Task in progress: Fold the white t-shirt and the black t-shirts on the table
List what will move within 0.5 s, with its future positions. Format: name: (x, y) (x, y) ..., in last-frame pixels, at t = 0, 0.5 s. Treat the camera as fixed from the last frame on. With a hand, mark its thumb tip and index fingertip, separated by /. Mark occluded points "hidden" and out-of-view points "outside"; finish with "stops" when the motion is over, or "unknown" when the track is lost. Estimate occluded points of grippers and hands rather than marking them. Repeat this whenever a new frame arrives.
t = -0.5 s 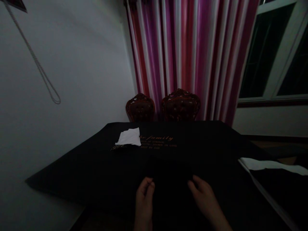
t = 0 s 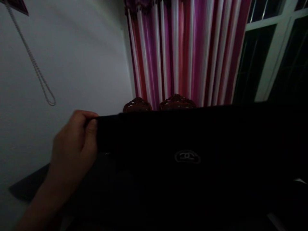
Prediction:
black t-shirt with round logo: (188, 168) (187, 223)
left hand: (97, 130)/(99, 125) (151, 186)/(148, 179)

